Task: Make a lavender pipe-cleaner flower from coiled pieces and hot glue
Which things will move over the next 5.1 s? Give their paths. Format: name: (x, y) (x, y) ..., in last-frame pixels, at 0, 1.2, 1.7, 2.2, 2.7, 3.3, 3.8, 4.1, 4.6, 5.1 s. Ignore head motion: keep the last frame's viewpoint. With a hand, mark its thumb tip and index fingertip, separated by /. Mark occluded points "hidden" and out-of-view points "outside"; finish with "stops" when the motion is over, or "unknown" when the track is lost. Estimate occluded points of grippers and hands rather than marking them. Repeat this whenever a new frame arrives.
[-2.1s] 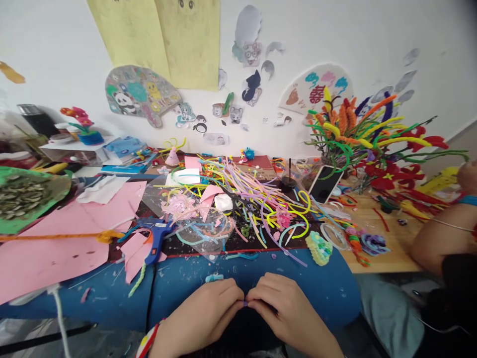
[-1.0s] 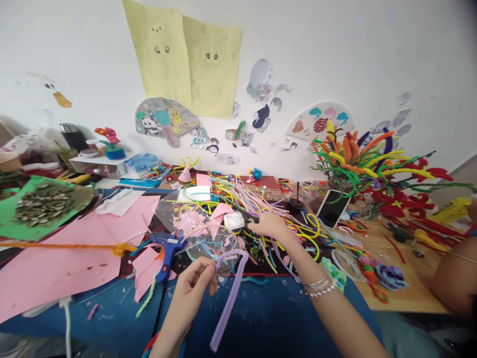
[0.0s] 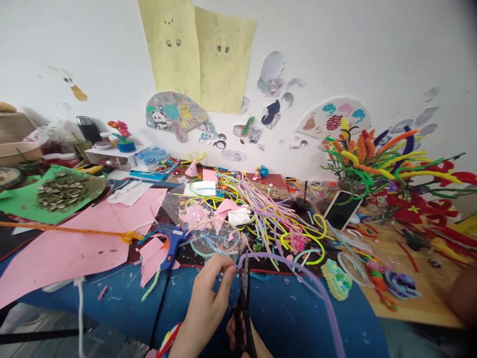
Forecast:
long lavender pipe cleaner: (306, 272) (260, 263) (260, 263) (260, 263) (260, 263) (259, 265) (249, 267) (245, 260) (229, 257) (232, 267)
black-handled scissors: (244, 303) (238, 292) (317, 331) (320, 342) (299, 277) (333, 287) (300, 243) (300, 231) (298, 244) (298, 244)
small lavender pipe-cleaner coil: hidden (229, 265) (257, 307) (271, 308) (288, 280) stops
left hand: (231, 266)/(234, 276) (228, 258)/(227, 273) (257, 302)/(255, 319) (268, 300)/(269, 328) (242, 286)/(240, 286) (230, 287)/(233, 291) (252, 291)/(245, 289) (254, 289)/(246, 295) (247, 284)/(239, 296) (244, 294)/(237, 304)
right hand: (242, 356)/(229, 334) (248, 323)/(228, 339) (253, 311)/(266, 311) (272, 308)/(280, 313) (296, 284)/(304, 291) (311, 289)/(316, 285) (310, 254)/(313, 245) (307, 234)/(304, 239) (257, 318)/(255, 319) (253, 310)/(253, 315)

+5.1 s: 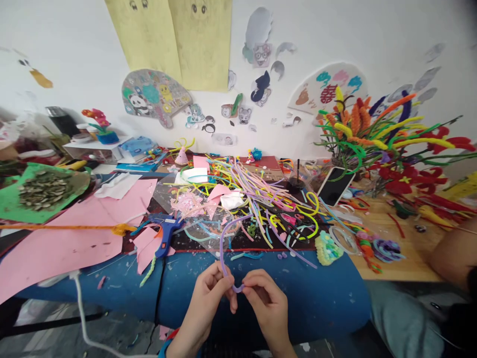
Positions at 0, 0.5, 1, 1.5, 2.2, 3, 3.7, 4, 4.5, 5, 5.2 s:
long lavender pipe cleaner: (221, 249) (218, 256) (220, 267) (217, 270) (213, 291) (318, 298) (294, 273) (295, 275) (291, 266) (282, 268) (284, 268)
left hand: (235, 273)/(230, 282) (231, 278)/(226, 291) (241, 304)/(239, 309) (235, 303)/(235, 313) (228, 320)/(239, 325) (238, 299)/(238, 304) (189, 260)/(196, 286) (241, 292)/(242, 298) (205, 264)/(205, 293) (240, 299)/(240, 308) (240, 300)/(239, 310)
right hand: (245, 285)/(245, 290) (235, 300)/(236, 303) (246, 304)/(242, 309) (241, 312)/(237, 314) (240, 310)/(238, 316) (260, 314)/(249, 317) (250, 302)/(250, 305) (254, 303)/(255, 306) (251, 299)/(252, 300) (248, 304)/(250, 303) (247, 304)/(250, 303)

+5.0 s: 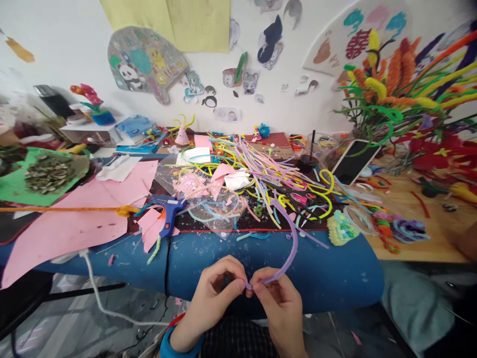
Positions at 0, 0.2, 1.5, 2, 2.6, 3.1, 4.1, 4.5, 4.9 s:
long lavender pipe cleaner: (294, 249) (296, 249) (293, 274) (333, 281) (293, 298) (343, 308) (336, 290) (323, 309) (359, 336)
left hand: (245, 279)/(246, 287) (245, 280)/(245, 289) (236, 285)/(238, 295) (249, 275)/(247, 285) (240, 289)/(241, 296) (253, 276)/(250, 287) (253, 286)/(248, 296) (244, 317)/(248, 328) (256, 303)/(256, 304)
right hand: (254, 283)/(256, 283) (253, 284)/(256, 282) (249, 292)/(255, 295) (259, 285)/(270, 290) (248, 292)/(253, 300) (259, 284)/(271, 297) (262, 298)/(273, 311) (253, 319)/(265, 328) (263, 300)/(276, 312)

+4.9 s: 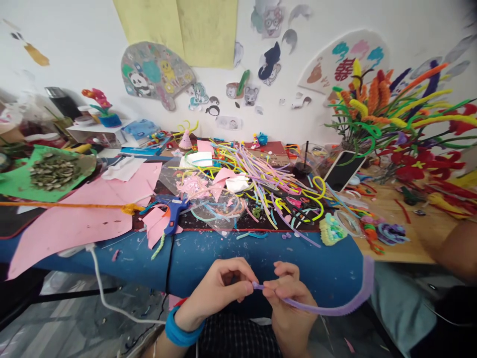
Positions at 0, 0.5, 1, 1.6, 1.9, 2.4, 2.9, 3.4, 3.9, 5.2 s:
long lavender pipe cleaner: (343, 310) (314, 266) (317, 271) (315, 283) (341, 308) (339, 315) (343, 315) (328, 283) (246, 233) (263, 236)
left hand: (257, 287)/(256, 290) (253, 290)/(256, 293) (239, 292)/(252, 288) (257, 303)/(255, 304) (267, 296)/(262, 292) (270, 297)/(267, 303) (266, 294)/(267, 295) (270, 330)/(265, 327) (261, 275)/(258, 282) (250, 285)/(256, 288)
right hand: (263, 286)/(274, 296) (261, 287)/(272, 291) (263, 283)/(272, 290) (267, 300)/(276, 309) (274, 292)/(284, 312) (275, 288)/(287, 305) (281, 294)/(292, 311) (277, 343)/(288, 330) (264, 281)/(267, 283) (252, 284)/(251, 287)

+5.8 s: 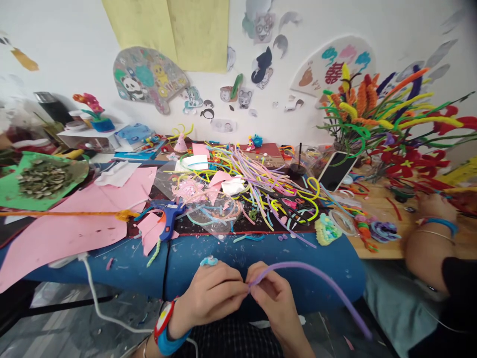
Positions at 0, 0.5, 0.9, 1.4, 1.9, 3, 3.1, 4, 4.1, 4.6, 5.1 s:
long lavender pipe cleaner: (313, 270) (262, 319) (262, 303) (263, 314) (257, 322) (261, 305) (271, 305) (253, 281) (253, 280) (245, 278) (286, 275)
left hand: (239, 292)/(250, 291) (250, 280)/(246, 286) (245, 263)/(245, 271) (236, 276)/(232, 288) (230, 279)/(237, 278) (249, 276)/(253, 272) (247, 276)/(253, 270) (235, 284)/(250, 273) (236, 284)/(248, 275) (236, 281)/(245, 275) (238, 277)/(244, 277)
right hand: (249, 284)/(251, 289) (256, 285)/(250, 288) (248, 276)/(247, 278) (238, 275)/(240, 288) (242, 277)/(241, 291) (253, 272)/(249, 277) (252, 268)/(249, 278) (256, 285)/(244, 280) (254, 286)/(244, 281) (246, 282)/(241, 284) (255, 285)/(243, 277)

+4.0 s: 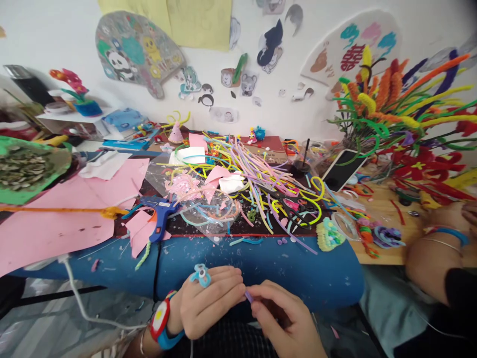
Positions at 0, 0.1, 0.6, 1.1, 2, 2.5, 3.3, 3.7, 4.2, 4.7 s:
long lavender pipe cleaner: (250, 298) (249, 296) (240, 293) (288, 295) (300, 295) (313, 304) (296, 311) (305, 308) (307, 310) (309, 311)
left hand: (229, 301)/(246, 290) (230, 301)/(244, 291) (230, 298)/(240, 293) (233, 296)/(239, 294) (246, 298)/(252, 302) (241, 322)/(249, 312) (229, 312)/(242, 307) (232, 321)/(247, 314) (234, 311)/(248, 302) (239, 318)/(254, 310)
right hand: (252, 302)/(239, 295) (250, 302)/(239, 296) (241, 297)/(236, 298) (251, 301)/(238, 296) (259, 308)/(250, 297) (270, 323)/(257, 312) (254, 322)/(250, 324) (266, 335)/(253, 321) (260, 334)/(250, 317) (263, 342)/(252, 322)

